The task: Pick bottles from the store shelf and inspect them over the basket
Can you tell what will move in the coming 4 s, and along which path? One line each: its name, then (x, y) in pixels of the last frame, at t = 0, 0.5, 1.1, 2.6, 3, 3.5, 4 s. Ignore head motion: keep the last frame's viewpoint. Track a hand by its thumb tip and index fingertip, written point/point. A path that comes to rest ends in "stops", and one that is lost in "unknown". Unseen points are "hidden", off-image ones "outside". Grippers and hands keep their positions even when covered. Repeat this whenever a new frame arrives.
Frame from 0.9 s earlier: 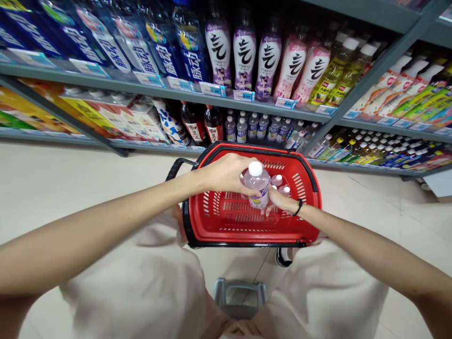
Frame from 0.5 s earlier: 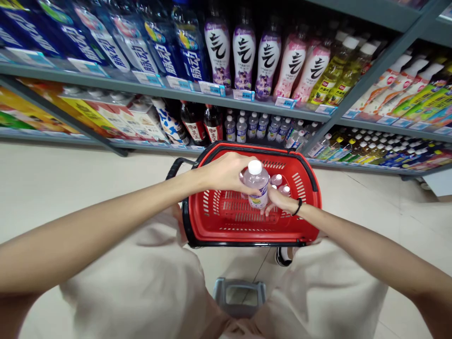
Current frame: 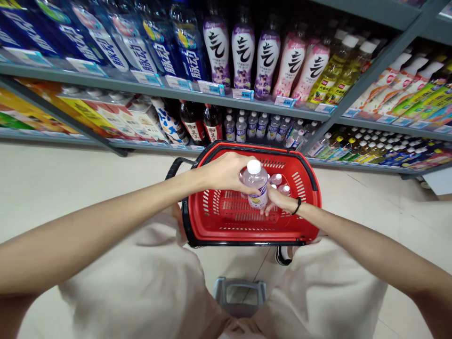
clear drink bottle with blue and white label: (256, 185) (256, 184) (250, 172) (247, 159) (247, 156) (255, 158) (253, 162)
left hand: (258, 193)/(256, 174) (257, 192)/(256, 172) (249, 152)/(244, 155) (229, 136)/(230, 143) (226, 137)/(229, 145) (237, 139)/(241, 150) (237, 140)/(232, 156)
right hand: (262, 179)/(250, 198) (262, 179)/(250, 198) (262, 174)/(248, 197) (260, 178)/(267, 163) (263, 161)/(266, 166) (284, 150)/(269, 168) (279, 157)/(264, 176)

